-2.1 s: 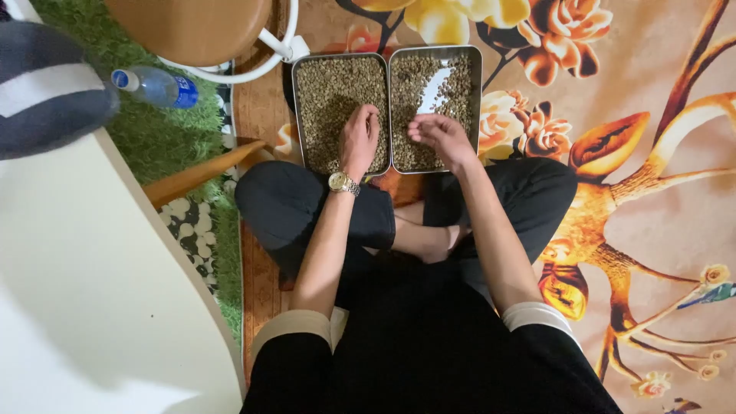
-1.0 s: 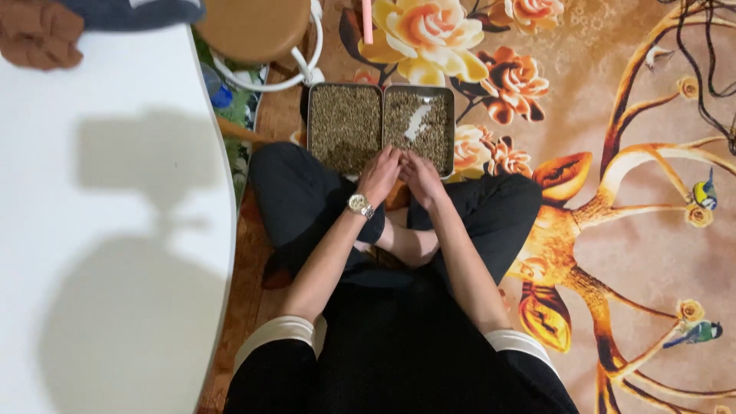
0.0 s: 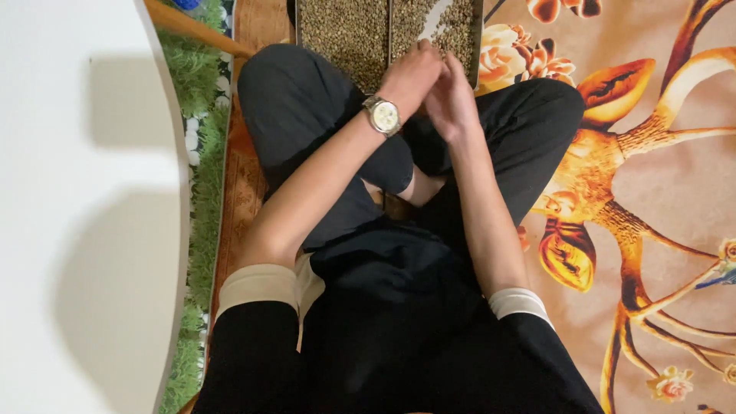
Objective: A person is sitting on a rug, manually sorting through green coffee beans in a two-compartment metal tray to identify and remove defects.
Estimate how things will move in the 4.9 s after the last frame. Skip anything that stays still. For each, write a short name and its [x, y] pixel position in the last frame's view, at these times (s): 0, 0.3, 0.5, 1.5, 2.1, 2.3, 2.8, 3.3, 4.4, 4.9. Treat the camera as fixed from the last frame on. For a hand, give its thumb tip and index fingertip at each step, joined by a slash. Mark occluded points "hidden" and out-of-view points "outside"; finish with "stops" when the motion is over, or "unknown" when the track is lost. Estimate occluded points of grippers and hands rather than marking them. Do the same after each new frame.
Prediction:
left hand: [429, 69]/[426, 57] [400, 49]/[399, 66] [374, 40]/[374, 55] [372, 42]/[367, 34] [372, 28]/[370, 26] [371, 24]/[369, 22] [369, 28]/[368, 25] stops
right hand: [449, 54]/[416, 50] [410, 43]/[383, 47] [394, 40]/[372, 47] [406, 65]/[407, 53] [399, 67]/[396, 65] [424, 63]/[423, 54] [406, 60]/[406, 52] [371, 85]/[369, 73] [408, 70]/[409, 56] [406, 64]/[404, 57]

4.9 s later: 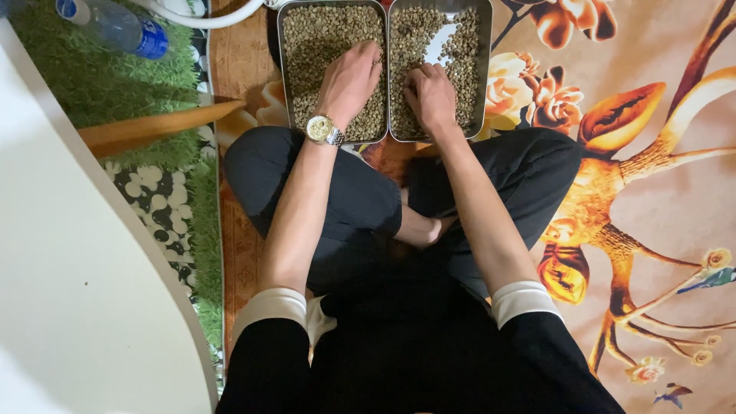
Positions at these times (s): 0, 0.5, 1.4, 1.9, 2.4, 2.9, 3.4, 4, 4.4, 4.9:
right hand: [411, 91]/[410, 84] [390, 94]/[389, 101] [406, 91]/[403, 79] [385, 104]/[381, 100] [409, 92]/[411, 82] [407, 95]/[407, 83] [408, 96]/[410, 84] [398, 97]/[402, 98] [407, 92]/[409, 91] [411, 102]/[412, 88]

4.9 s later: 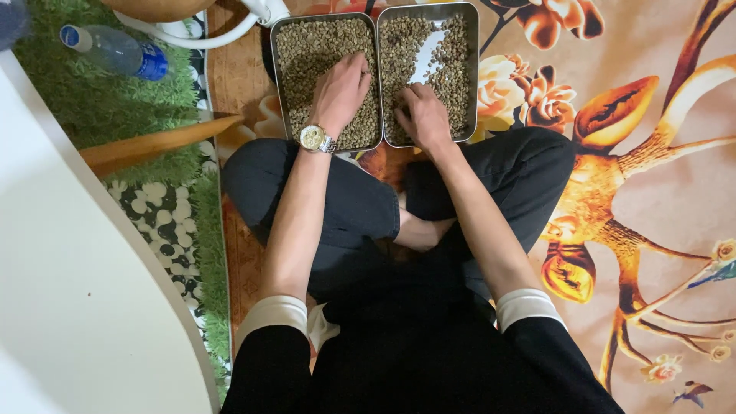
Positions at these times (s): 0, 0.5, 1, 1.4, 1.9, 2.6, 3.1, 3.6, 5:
right hand: [402, 112]/[402, 98] [392, 103]/[393, 94] [395, 101]/[395, 97] [362, 117]/[372, 115] [388, 120]/[390, 114] [429, 132]/[428, 118] [409, 130]/[404, 121] [411, 132]/[412, 126] [411, 131]/[411, 124]

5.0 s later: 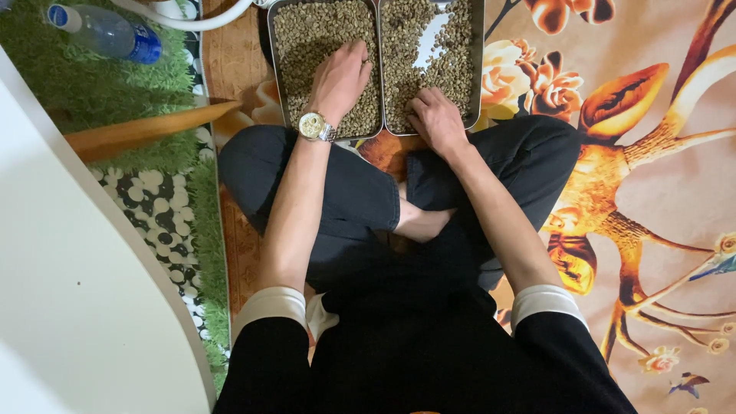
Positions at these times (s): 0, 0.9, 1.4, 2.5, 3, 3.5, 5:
left hand: [366, 61]/[361, 58] [365, 65]/[361, 62] [366, 65]/[362, 61] [366, 62]/[362, 58] [366, 66]/[362, 59] [366, 64]/[361, 62] [400, 106]/[399, 104]
right hand: [411, 116]/[411, 108] [415, 118]/[409, 97] [414, 117]/[408, 97] [413, 119]/[412, 111] [410, 119]/[410, 114] [409, 120]/[410, 114] [447, 127]/[450, 117]

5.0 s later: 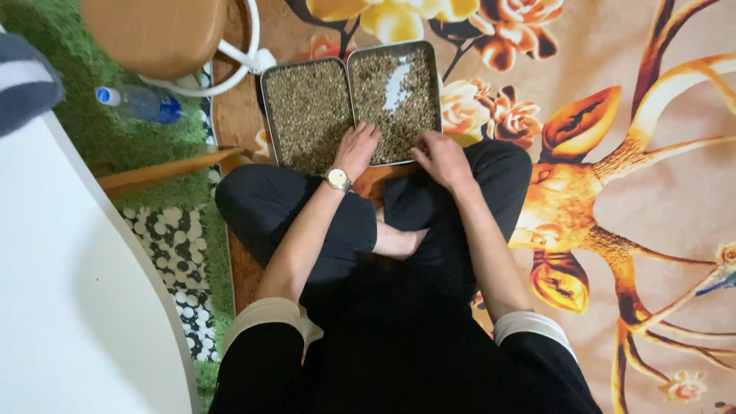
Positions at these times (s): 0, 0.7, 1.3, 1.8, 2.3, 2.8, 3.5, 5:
left hand: [377, 142]/[375, 140] [381, 149]/[385, 144] [377, 155]/[377, 152] [381, 153]/[380, 145] [382, 147]/[382, 145] [385, 148]/[381, 143] [353, 120]/[352, 118] [387, 145]/[384, 143]
right hand: [415, 154]/[417, 146] [414, 165]/[423, 150] [418, 155]/[415, 138] [413, 137]/[408, 127] [411, 136]/[410, 130] [411, 139]/[410, 135] [386, 122]/[383, 118] [410, 151]/[411, 148]

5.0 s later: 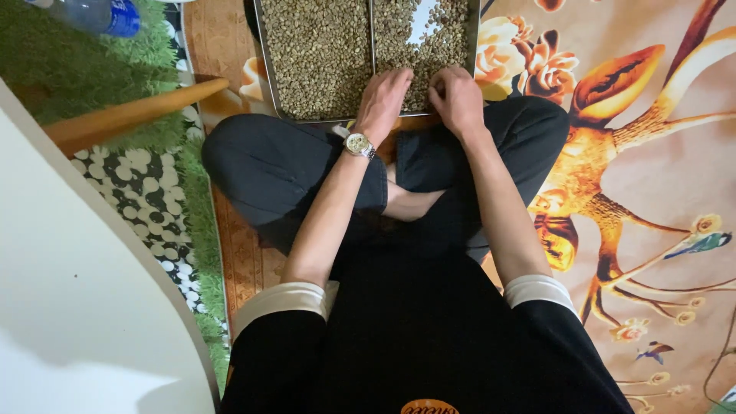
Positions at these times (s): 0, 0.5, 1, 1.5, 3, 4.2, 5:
left hand: [408, 82]/[407, 79] [419, 97]/[410, 61] [411, 82]/[411, 76] [415, 101]/[418, 88] [376, 53]/[375, 45] [410, 97]/[410, 93] [345, 44]/[369, 59]
right hand: [434, 92]/[435, 88] [381, 64]/[377, 49] [442, 101]/[442, 92] [436, 99]/[439, 91] [414, 74]/[413, 71] [431, 104]/[433, 97] [398, 73]/[403, 70]

